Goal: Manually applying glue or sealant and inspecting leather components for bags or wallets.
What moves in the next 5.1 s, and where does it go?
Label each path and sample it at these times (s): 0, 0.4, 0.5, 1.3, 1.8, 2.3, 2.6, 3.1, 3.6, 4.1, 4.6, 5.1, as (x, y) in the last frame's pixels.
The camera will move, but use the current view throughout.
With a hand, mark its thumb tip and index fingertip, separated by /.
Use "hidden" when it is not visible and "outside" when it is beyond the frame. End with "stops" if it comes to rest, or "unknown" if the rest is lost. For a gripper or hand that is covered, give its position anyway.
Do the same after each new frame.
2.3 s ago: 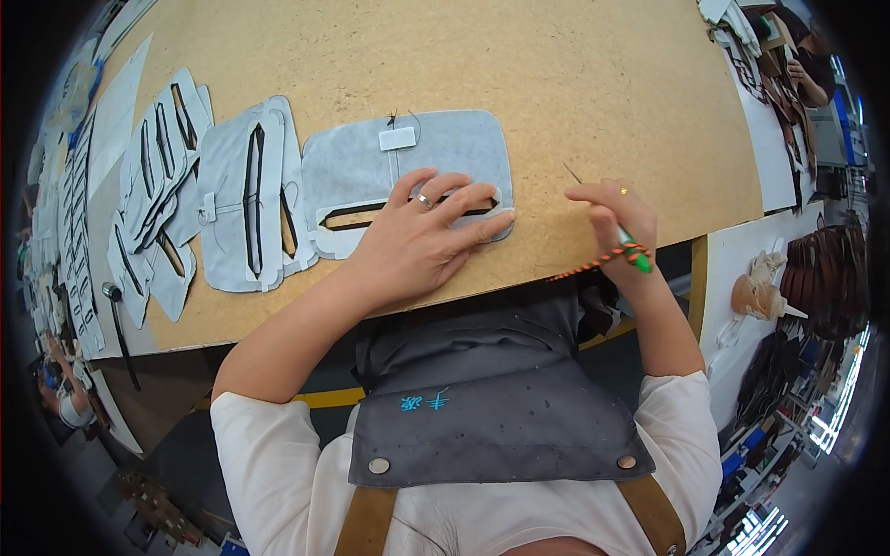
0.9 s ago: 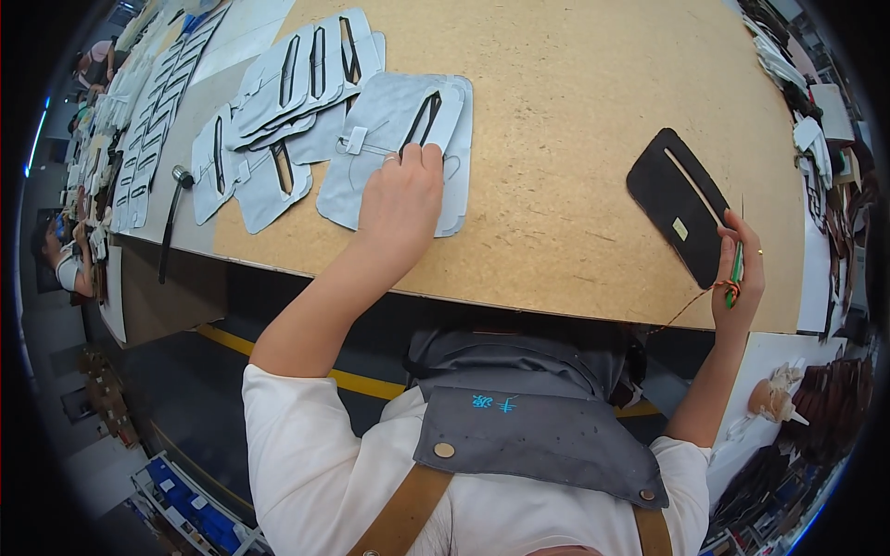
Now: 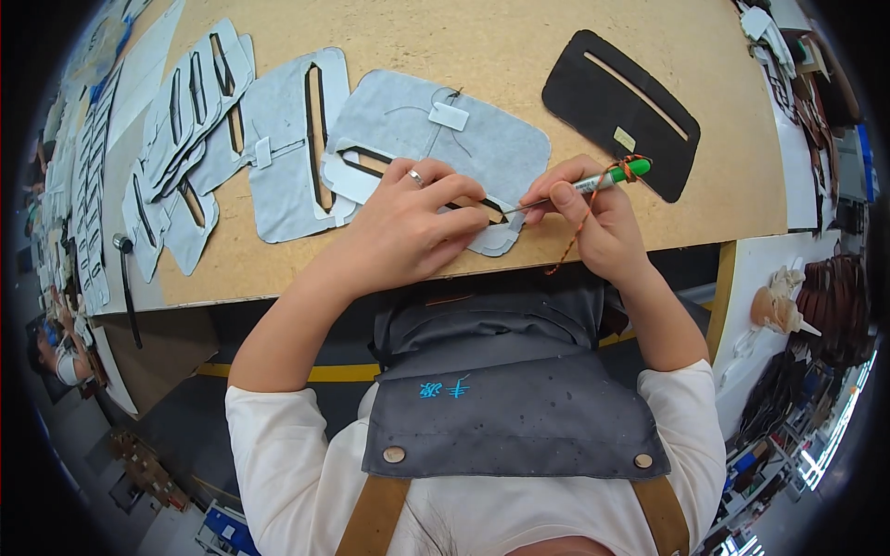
green-handled awl with orange cord: (591, 183) (583, 187) (580, 188) (592, 273) (572, 272) (580, 253) (612, 225) (529, 270) (618, 170) (617, 153) (621, 183) (579, 152)
black slotted leather panel with grey backing: (437, 157) (426, 168) (425, 168) (424, 169) (426, 170) (426, 171) (427, 172) (443, 191) (450, 169) (291, 162) (418, 209) (422, 210)
left hand: (461, 239)/(481, 223) (469, 243)/(487, 225) (469, 245)/(485, 230) (464, 244)/(492, 229) (464, 252)/(493, 234) (465, 249)/(497, 227) (465, 247)/(502, 219) (439, 247)/(454, 182) (334, 151)/(333, 121) (167, 171)/(151, 123) (481, 203)/(491, 182) (480, 220)/(495, 200)
right hand: (558, 185)/(542, 193) (542, 195)/(534, 204) (540, 199)/(533, 207) (547, 269)/(555, 258) (535, 259)/(541, 251) (541, 244)/(543, 238) (571, 217)/(568, 213) (519, 266)/(516, 252) (574, 135)/(566, 146) (581, 128)/(569, 119) (585, 172)/(580, 149) (542, 156)/(536, 164)

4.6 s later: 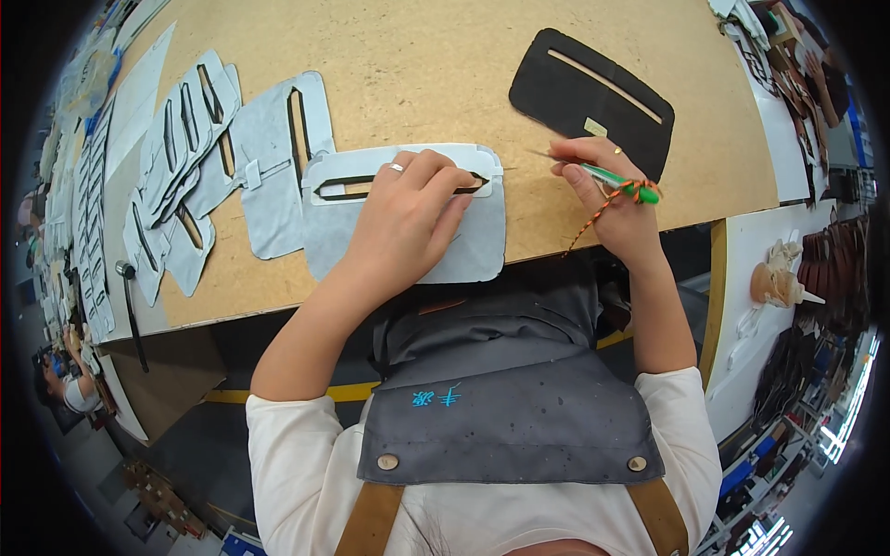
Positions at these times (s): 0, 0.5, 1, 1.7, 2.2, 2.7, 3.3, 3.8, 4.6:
green-handled awl with orange cord: (601, 174) (556, 148) (553, 249) (569, 214) (565, 216) (577, 194) (559, 217) (583, 179) (595, 200)
left hand: (465, 206)/(473, 185) (467, 224)/(479, 202) (466, 223)/(479, 205) (464, 223)/(485, 197) (463, 230)/(490, 201) (461, 228)/(488, 197) (461, 228)/(485, 197) (459, 224)/(483, 195) (489, 263)/(497, 222)
right hand: (564, 166)/(557, 144) (520, 155)/(517, 164) (520, 243)/(529, 231) (526, 213)/(526, 203) (525, 212)/(525, 202) (534, 193)/(533, 190) (519, 214)/(521, 201) (543, 177)/(542, 175) (567, 181)/(554, 172)

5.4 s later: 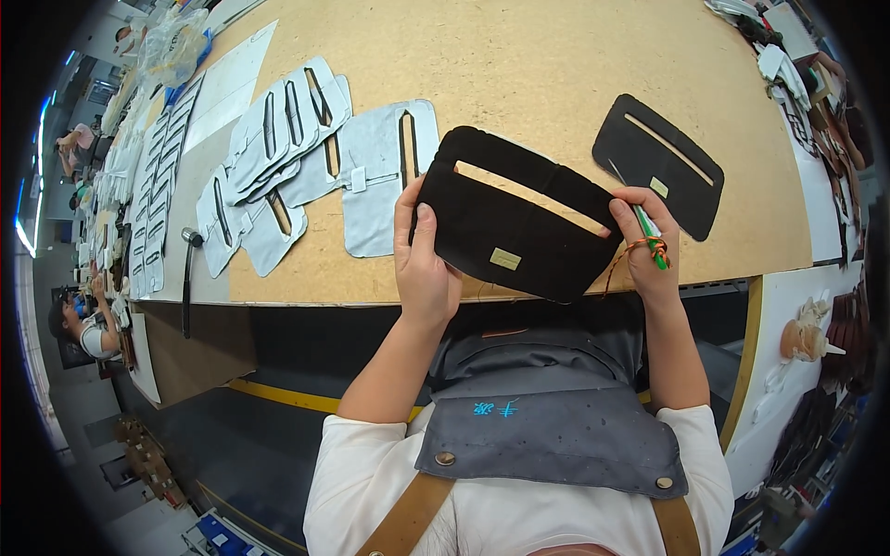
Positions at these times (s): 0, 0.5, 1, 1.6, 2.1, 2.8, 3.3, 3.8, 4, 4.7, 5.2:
green-handled awl with orange cord: (642, 220) (644, 209) (636, 210) (647, 211) (630, 203) (632, 211) (631, 209) (634, 203) (637, 200) (751, 199) (694, 208)
black slotted leather panel with grey backing: (517, 215) (523, 218) (519, 216) (527, 225) (519, 219) (522, 222) (519, 222) (522, 220) (526, 220) (657, 159) (657, 159)
black slotted leather panel with grey backing: (384, 175) (384, 175) (384, 175) (384, 175) (384, 175) (384, 175) (384, 175) (384, 175) (384, 175) (384, 174) (459, 230)
left hand: (425, 206)/(430, 177) (425, 209)/(427, 182) (421, 208)/(423, 181) (429, 188)/(435, 178) (429, 177)/(434, 185) (430, 186)/(437, 200) (425, 184)/(431, 199) (425, 181)/(434, 193) (433, 180)/(441, 192) (414, 207)/(413, 180) (457, 223)/(456, 204)
right hand: (616, 202)/(608, 196) (619, 189)/(611, 181) (611, 199)/(608, 182) (618, 208)/(621, 182) (600, 210)/(606, 171) (607, 202)/(612, 178) (609, 201)/(613, 179) (612, 197)/(617, 173) (617, 192)/(620, 172) (745, 181)/(747, 175) (666, 184)/(660, 169)

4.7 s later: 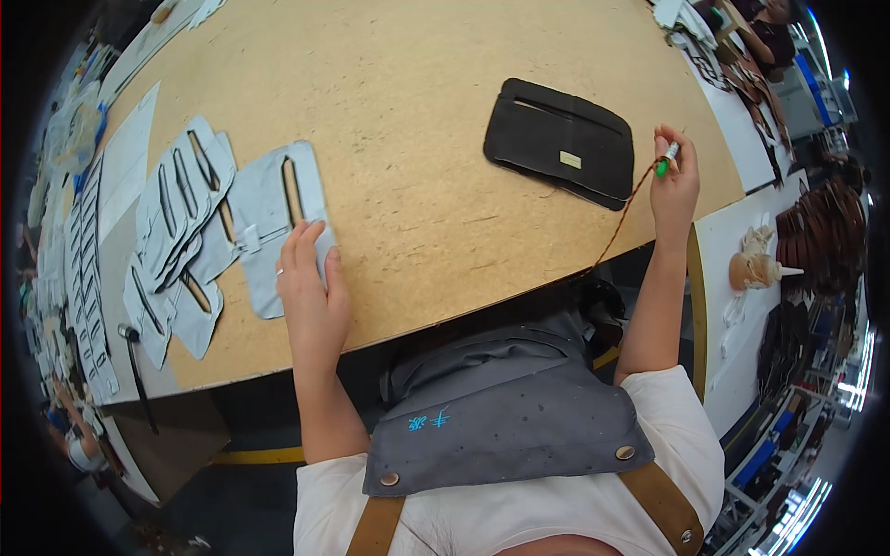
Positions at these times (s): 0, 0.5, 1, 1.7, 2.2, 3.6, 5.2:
green-handled awl with orange cord: (669, 154) (607, 183) (501, 199) (502, 296) (521, 275) (512, 268) (565, 191)
black slotted leather panel with grey backing: (281, 227) (368, 264) (371, 268) (373, 269) (375, 272) (375, 271) (385, 214)
left hand: (318, 252)/(310, 225) (365, 256)/(359, 238) (423, 265)/(427, 252) (425, 267)/(435, 254) (421, 272)/(437, 253) (420, 280)/(445, 249) (339, 250)/(359, 249)
right hand: (660, 138)/(661, 131) (572, 166)/(563, 151) (474, 206)/(468, 218) (487, 288)/(483, 282) (491, 269)/(484, 258) (481, 265)/(475, 255) (538, 186)/(523, 173)

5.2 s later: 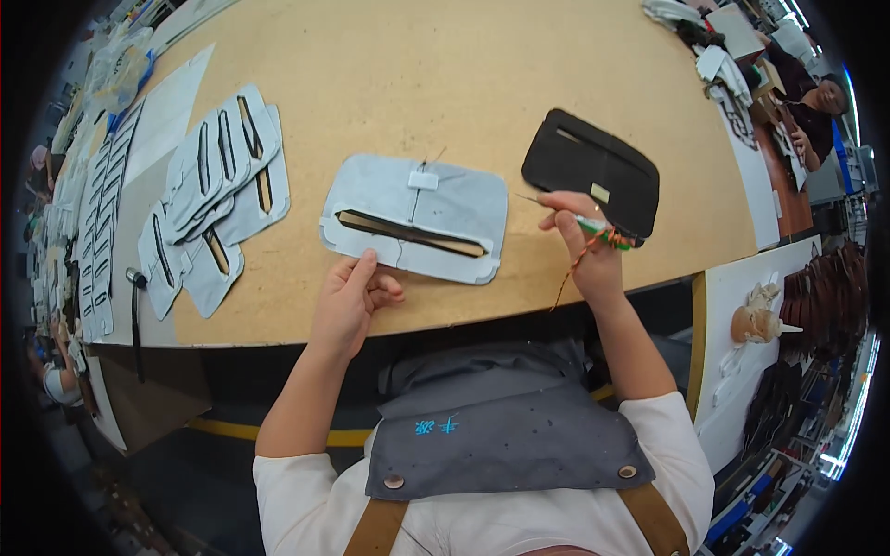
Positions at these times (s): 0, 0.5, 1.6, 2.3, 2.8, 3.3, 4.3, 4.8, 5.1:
green-handled awl with orange cord: (584, 222) (544, 229) (561, 296) (550, 296) (548, 287) (552, 277) (523, 300) (584, 230) (546, 212)
black slotted leather panel with grey backing: (414, 218) (416, 231) (416, 233) (415, 236) (416, 236) (416, 238) (417, 237) (433, 268) (425, 252)
left hand: (365, 244)/(384, 247) (456, 283)/(466, 268) (459, 282)/(476, 270) (453, 290)/(478, 272) (458, 291)/(479, 266) (460, 294)/(481, 269) (451, 279)/(460, 245) (340, 263)/(341, 233) (340, 229)/(337, 204)
right hand: (561, 214)/(548, 201) (520, 230)/(507, 244) (527, 297)/(528, 289) (523, 291)/(523, 284) (518, 284)/(518, 273) (519, 274)/(519, 268) (502, 308)/(503, 279) (533, 227)/(539, 223) (510, 201)/(513, 208)

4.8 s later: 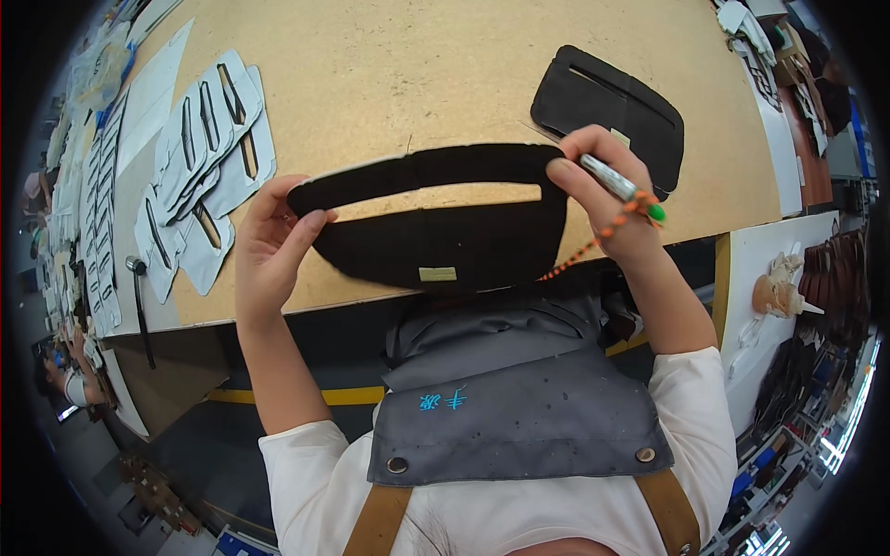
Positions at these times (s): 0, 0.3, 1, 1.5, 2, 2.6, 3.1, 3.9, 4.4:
green-handled awl with orange cord: (606, 175) (561, 154) (568, 150) (565, 146) (562, 148) (736, 144) (723, 166) (631, 199) (581, 189)
black slotted leather panel with grey backing: (434, 218) (426, 200) (429, 194) (431, 189) (432, 186) (626, 113) (606, 122) stops
black slotted leather panel with grey backing: (206, 124) (206, 124) (206, 124) (206, 124) (206, 124) (202, 122) (211, 131) (294, 181) (416, 238)
black slotted leather panel with grey backing: (231, 97) (231, 97) (231, 97) (231, 97) (231, 97) (231, 97) (237, 84) (350, 148) (350, 148)
left hand: (327, 221)/(327, 187) (330, 182)/(325, 155) (332, 174)/(326, 155) (331, 173)/(322, 151) (328, 172)/(322, 152) (227, 154)/(220, 138) (239, 131)/(234, 123) (305, 182)/(306, 172) (467, 230)/(473, 220)
right hand: (546, 170)/(554, 166) (520, 141)/(524, 149) (530, 134)/(531, 141) (529, 139)/(533, 131) (530, 139)/(534, 129) (715, 123)/(709, 115) (705, 137)/(699, 122) (601, 181)/(595, 147) (540, 193)/(530, 199)

